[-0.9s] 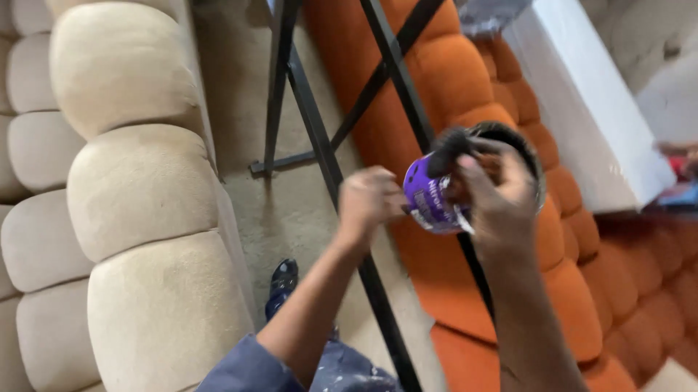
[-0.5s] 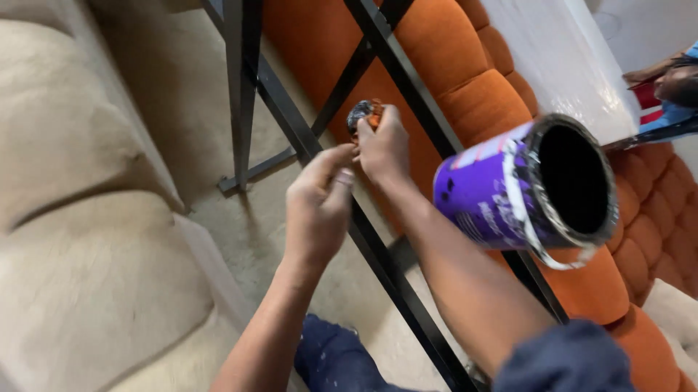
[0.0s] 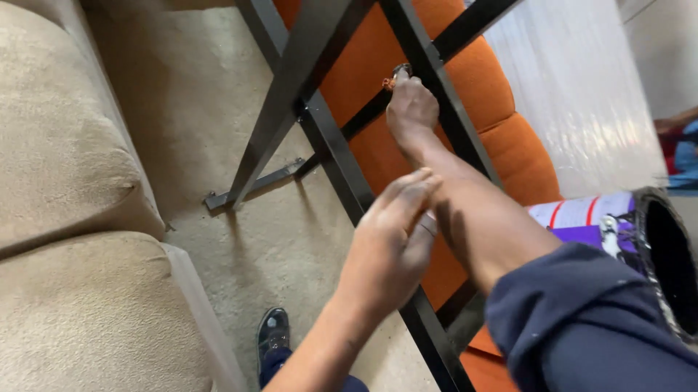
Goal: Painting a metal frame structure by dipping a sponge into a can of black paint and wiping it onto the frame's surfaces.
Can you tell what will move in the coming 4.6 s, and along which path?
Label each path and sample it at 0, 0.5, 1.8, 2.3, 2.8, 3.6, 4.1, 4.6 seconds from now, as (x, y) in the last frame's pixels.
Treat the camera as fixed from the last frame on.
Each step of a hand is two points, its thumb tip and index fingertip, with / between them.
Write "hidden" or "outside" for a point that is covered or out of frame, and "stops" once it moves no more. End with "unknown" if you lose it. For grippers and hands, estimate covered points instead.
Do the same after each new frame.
paint-soaked orange sponge: (398, 76) (368, 119) (329, 115) hidden hidden (366, 195) (689, 291) hidden
left hand: (427, 213)/(438, 177) (419, 225)/(434, 190) (284, 221)/(294, 198) (272, 192)/(280, 174) (288, 205)/(296, 184) (316, 321)/(315, 291) (631, 345)/(592, 288) outside
right hand: (402, 93)/(399, 85) (375, 120)/(379, 124) (354, 117)/(340, 123) (332, 118)/(325, 110) (345, 81)/(353, 88) (377, 202)/(364, 201) outside/(677, 292) unknown

